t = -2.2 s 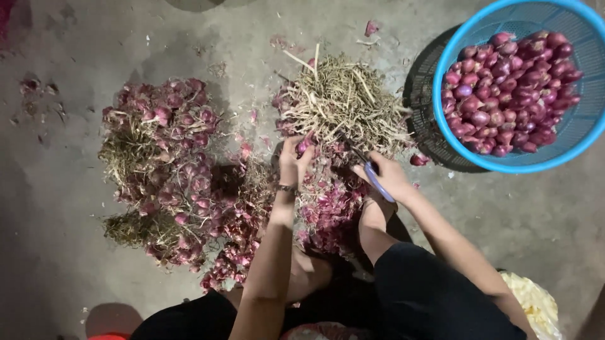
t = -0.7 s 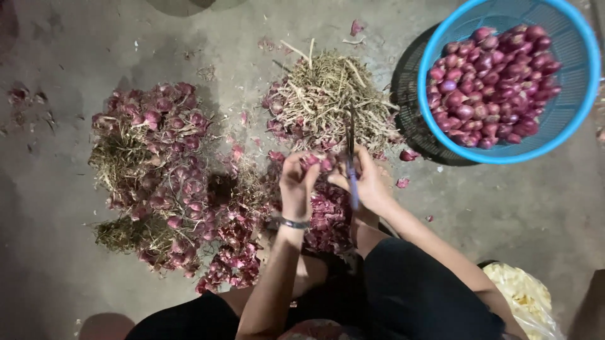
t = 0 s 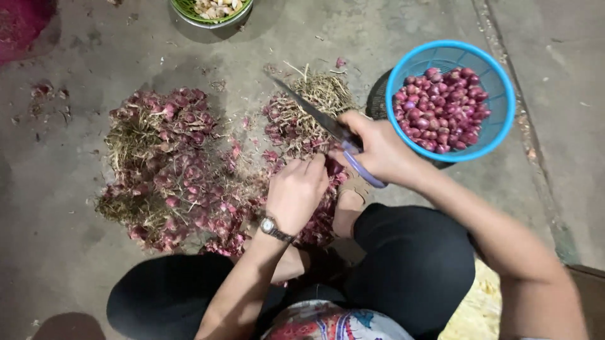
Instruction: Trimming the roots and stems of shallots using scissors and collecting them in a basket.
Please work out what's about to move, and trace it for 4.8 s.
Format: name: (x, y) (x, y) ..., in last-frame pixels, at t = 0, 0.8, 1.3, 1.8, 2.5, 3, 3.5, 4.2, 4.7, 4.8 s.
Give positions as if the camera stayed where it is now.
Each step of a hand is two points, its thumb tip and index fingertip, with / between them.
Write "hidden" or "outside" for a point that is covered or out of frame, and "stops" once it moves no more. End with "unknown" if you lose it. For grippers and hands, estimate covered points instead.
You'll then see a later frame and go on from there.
purple-handled scissors: (336, 130) (343, 153) (361, 150) (366, 159) (358, 170) (364, 155) (365, 157) (363, 157) (351, 167) (353, 167)
purple shallot cluster: (321, 163) (336, 183) (340, 176) (340, 170) (335, 173) (342, 174) (342, 175) (336, 171) (333, 176) (333, 177)
left hand: (321, 168)/(323, 158) (326, 190)/(326, 173) (331, 184)/(339, 162) (332, 183)/(328, 177) (318, 180)/(319, 180) (326, 176)/(323, 170) (332, 173)/(336, 171) (337, 180)/(338, 164) (335, 183)/(333, 171) (331, 185)/(327, 175)
right hand: (336, 161)/(337, 128) (333, 174)/(327, 162) (345, 167)/(347, 153) (342, 172)/(355, 156) (341, 174)/(354, 156) (349, 169)/(345, 161) (348, 173)/(353, 157) (339, 173)/(352, 154) (338, 182)/(344, 163) (341, 183)/(346, 163)

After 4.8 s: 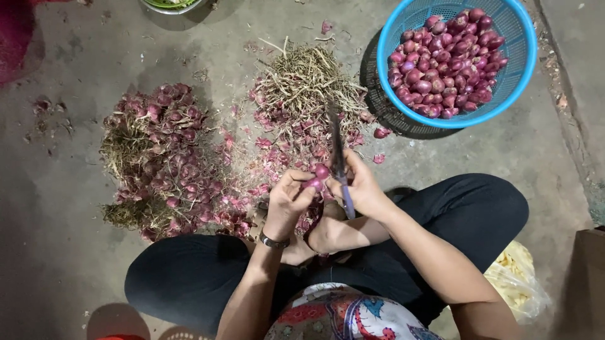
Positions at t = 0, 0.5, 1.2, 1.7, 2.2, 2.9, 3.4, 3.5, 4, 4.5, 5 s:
purple-handled scissors: (338, 165) (335, 166) (321, 185) (328, 184) (323, 190) (347, 161) (351, 158) (350, 159) (417, 152) (345, 170) (323, 172)
purple shallot cluster: (317, 178) (316, 177) (274, 159) (266, 161) (270, 163) (300, 176) (326, 179) (324, 180) (404, 124) hidden hidden
left hand: (315, 189)/(311, 176) (318, 190)/(308, 180) (280, 168)/(271, 166) (262, 166)/(259, 160) (263, 168)/(259, 163) (313, 181)/(299, 167) (317, 185)/(318, 184) (315, 185)/(316, 185) (284, 152)/(286, 148) (302, 137)/(298, 134) (288, 155)/(283, 151)
right hand: (326, 184)/(331, 162) (323, 184)/(329, 160) (312, 204)/(319, 179) (319, 203)/(326, 178) (316, 207)/(325, 188) (322, 185)/(335, 165) (331, 175)/(340, 160) (331, 176)/(341, 159) (408, 126)/(427, 125) (336, 171)/(342, 164) (317, 177)/(329, 178)

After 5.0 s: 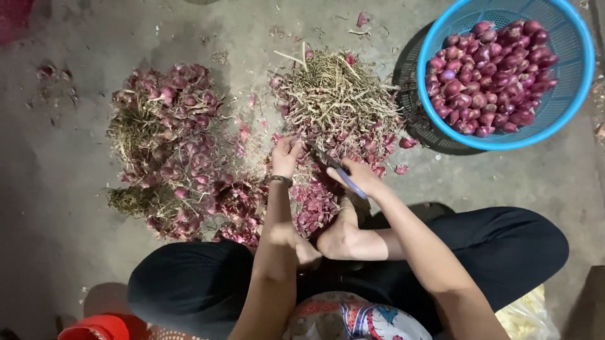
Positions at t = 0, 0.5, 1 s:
purple-handled scissors: (336, 167) (342, 156) (367, 157)
small pink shallot: (296, 142) (316, 155) (334, 173)
left hand: (299, 144)/(294, 138) (312, 152)/(308, 141) (317, 170)/(323, 160)
right hand: (329, 172)/(340, 173) (321, 165)/(335, 146) (341, 175)/(351, 157)

